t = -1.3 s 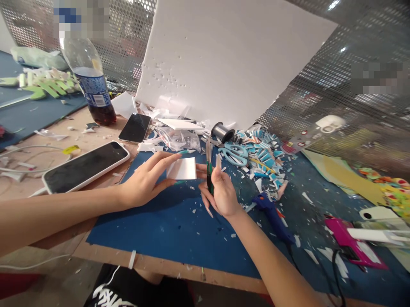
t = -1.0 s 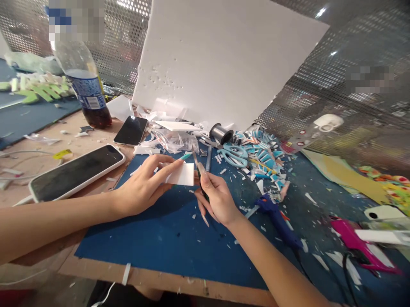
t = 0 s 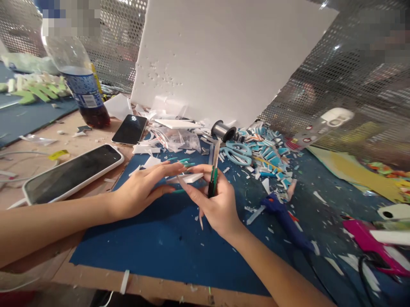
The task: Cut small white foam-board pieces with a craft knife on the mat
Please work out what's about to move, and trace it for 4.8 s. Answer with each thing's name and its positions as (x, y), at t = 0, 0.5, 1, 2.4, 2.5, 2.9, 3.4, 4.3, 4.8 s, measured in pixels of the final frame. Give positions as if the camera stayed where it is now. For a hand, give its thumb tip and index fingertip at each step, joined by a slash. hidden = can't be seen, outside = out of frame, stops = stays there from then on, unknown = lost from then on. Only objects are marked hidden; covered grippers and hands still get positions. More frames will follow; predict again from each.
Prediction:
green craft knife: (214, 172) (208, 176) (199, 187) (193, 194) (193, 194) (192, 196) (203, 188) (198, 193) (198, 191)
white foam-board piece with dark stripes: (187, 178) (188, 182) (185, 186) (180, 196) (180, 196) (179, 197) (182, 190) (179, 194) (179, 194)
left hand: (174, 186)/(182, 168) (165, 183)/(172, 185) (169, 199)/(162, 201) (174, 206)/(163, 208) (175, 206)/(163, 208) (172, 208)/(165, 211) (171, 201)/(163, 205) (172, 203)/(166, 205) (169, 202)/(167, 202)
right hand: (185, 185)/(192, 175) (180, 188)/(185, 172) (180, 195)/(178, 165) (174, 208)/(177, 189) (173, 208)/(176, 189) (173, 208)/(176, 192) (177, 203)/(178, 178) (174, 206)/(177, 185) (175, 206)/(176, 184)

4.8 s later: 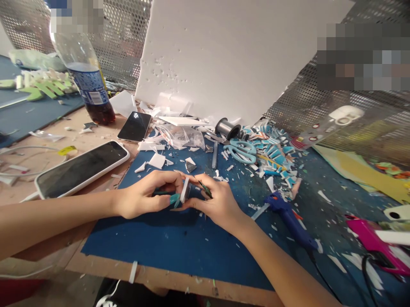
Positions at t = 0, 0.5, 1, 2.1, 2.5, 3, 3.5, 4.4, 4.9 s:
green craft knife: (204, 188) (203, 187) (203, 188) (204, 188) (203, 188) (204, 189) (217, 169) (214, 168) (223, 167)
white foam-board piece with dark stripes: (185, 190) (185, 191) (185, 190) (185, 190) (185, 192) (185, 189) (190, 175) (187, 186) (181, 191)
left hand: (176, 198)/(174, 198) (173, 201)/(172, 200) (174, 201)/(173, 200) (175, 201)/(173, 201) (170, 204)/(169, 203) (173, 186)/(169, 189) (177, 167)/(170, 179) (185, 206)/(182, 166) (184, 218)/(182, 166)
right hand: (181, 202)/(182, 181) (180, 203)/(184, 186) (180, 203)/(184, 188) (181, 204)/(185, 187) (179, 205)/(184, 190) (178, 203)/(183, 186) (192, 186)/(197, 176) (196, 178)/(193, 173) (206, 170)/(204, 166)

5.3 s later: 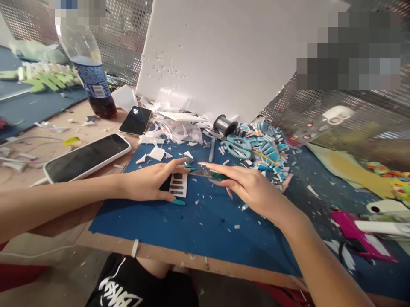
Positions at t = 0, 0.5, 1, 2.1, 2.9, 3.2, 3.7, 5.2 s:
left hand: (176, 199)/(190, 160) (174, 203)/(188, 157) (174, 198)/(187, 160) (174, 199)/(190, 161) (177, 199)/(190, 168) (177, 198)/(191, 168) (178, 197)/(193, 169) (176, 196)/(190, 171)
right hand: (227, 179)/(206, 163) (211, 187)/(187, 184) (212, 191)/(186, 188) (215, 194)/(185, 188) (218, 193)/(182, 186) (215, 191)/(182, 185) (217, 192)/(182, 186) (235, 191)/(201, 187)

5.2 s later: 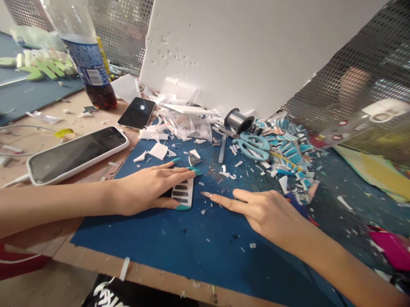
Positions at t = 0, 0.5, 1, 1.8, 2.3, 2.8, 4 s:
green craft knife: hidden (244, 180) (213, 172) (223, 169) (226, 167) (212, 172) (223, 175)
white foam-board piece with dark stripes: (183, 192) (178, 183) (175, 186) (174, 178) (171, 183) (172, 177) (172, 177)
left hand: (178, 202)/(195, 173) (178, 209)/(191, 151) (177, 217)/(185, 156) (180, 191)/(176, 166) (180, 193)/(182, 162) (178, 189)/(182, 174) (172, 230)/(197, 204)
right hand: (251, 201)/(209, 193) (232, 195)/(219, 174) (190, 180)/(195, 196) (205, 170)/(206, 185) (207, 169)/(208, 182) (200, 173)/(207, 188) (232, 181)/(210, 160)

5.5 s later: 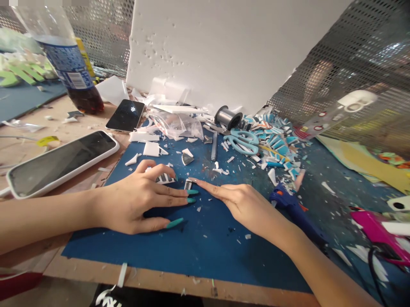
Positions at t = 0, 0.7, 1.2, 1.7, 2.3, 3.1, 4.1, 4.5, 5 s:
green craft knife: hidden hidden hidden hidden (210, 178) (208, 169) hidden hidden (192, 181)
small foam-board strip with one dark stripe: (188, 185) (188, 185) (188, 185) (188, 185) (189, 187) (174, 187) (174, 188) (174, 189) (177, 187)
left hand: (168, 220)/(190, 201) (166, 219)/(190, 201) (166, 220)/(190, 198) (165, 222)/(190, 199) (164, 220)/(190, 200) (171, 189)/(185, 170) (171, 203)/(184, 163) (169, 200)/(183, 168) (154, 221)/(183, 208)
right hand: (223, 194)/(197, 179) (226, 194)/(197, 180) (228, 195)/(197, 181) (231, 195)/(199, 182) (239, 190)/(214, 175) (228, 182)/(207, 164) (218, 203)/(184, 199) (231, 193)/(195, 185) (223, 202)/(197, 178)

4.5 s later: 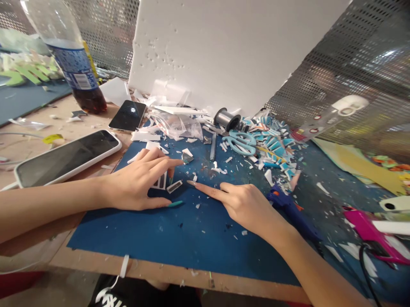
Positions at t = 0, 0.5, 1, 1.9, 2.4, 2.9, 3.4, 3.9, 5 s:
green craft knife: hidden (192, 179) (189, 185) (186, 186) (187, 185) (188, 184) (189, 183) (189, 183) hidden
left hand: (169, 197)/(184, 166) (155, 216)/(184, 203) (154, 216)/(175, 204) (148, 202)/(172, 197) (149, 202)/(182, 194) (151, 203)/(181, 199) (152, 208)/(185, 197) (155, 206)/(184, 197) (162, 206)/(181, 199)
right hand: (229, 191)/(195, 183) (221, 200)/(197, 176) (209, 208)/(191, 182) (211, 208)/(191, 183) (214, 206)/(191, 181) (214, 198)/(192, 181) (215, 194)/(193, 180) (218, 196)/(193, 181) (219, 193)/(198, 175)

